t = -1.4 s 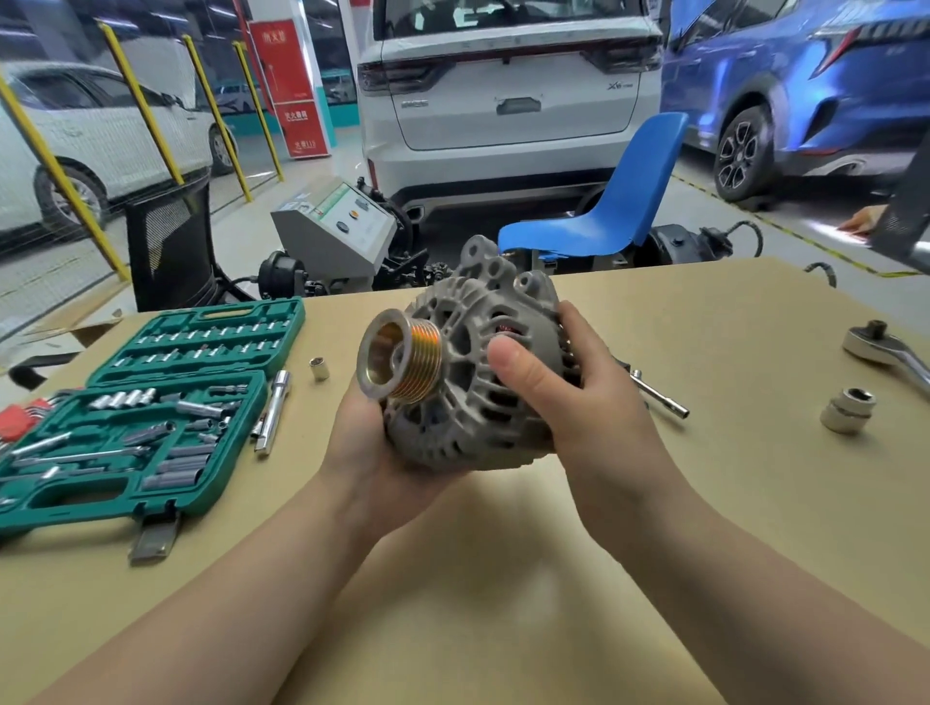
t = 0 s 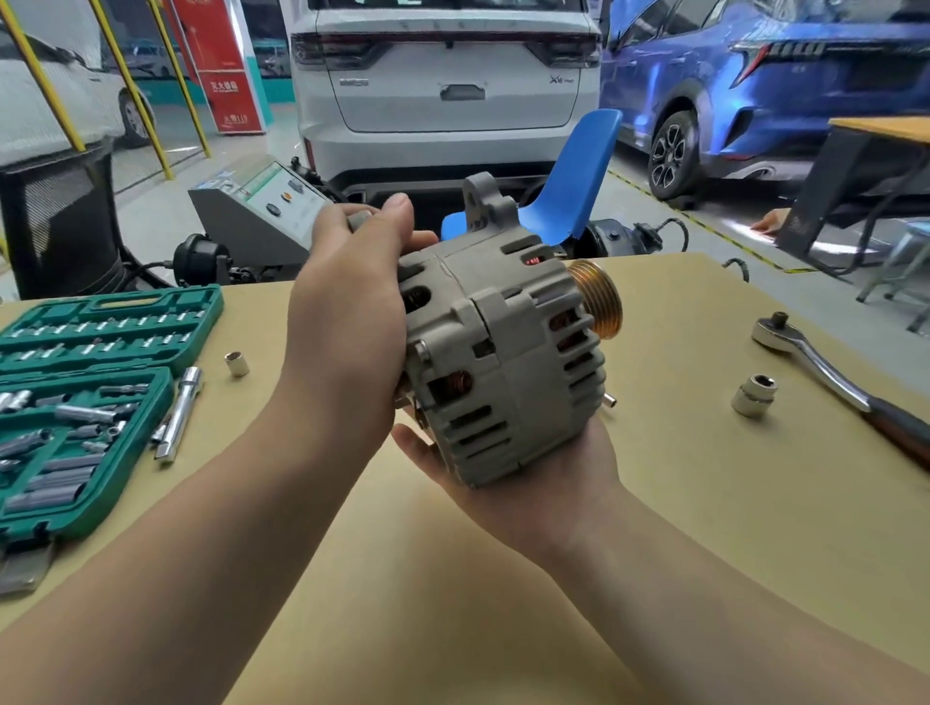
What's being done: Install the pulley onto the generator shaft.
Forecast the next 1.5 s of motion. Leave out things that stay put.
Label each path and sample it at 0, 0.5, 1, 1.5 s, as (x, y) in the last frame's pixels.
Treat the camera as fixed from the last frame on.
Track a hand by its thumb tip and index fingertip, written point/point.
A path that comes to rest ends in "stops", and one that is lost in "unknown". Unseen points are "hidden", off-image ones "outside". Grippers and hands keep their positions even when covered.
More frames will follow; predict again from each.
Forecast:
gray alternator with brass-colored pulley: (498, 342) (479, 350) (426, 391) (419, 382)
left hand: (397, 201)/(402, 233) (379, 254)/(444, 267) (351, 345)/(383, 336) (344, 356)/(368, 342)
right hand: (514, 354)/(453, 325) (568, 310)/(522, 305) (494, 354)/(465, 337) (485, 340)/(452, 333)

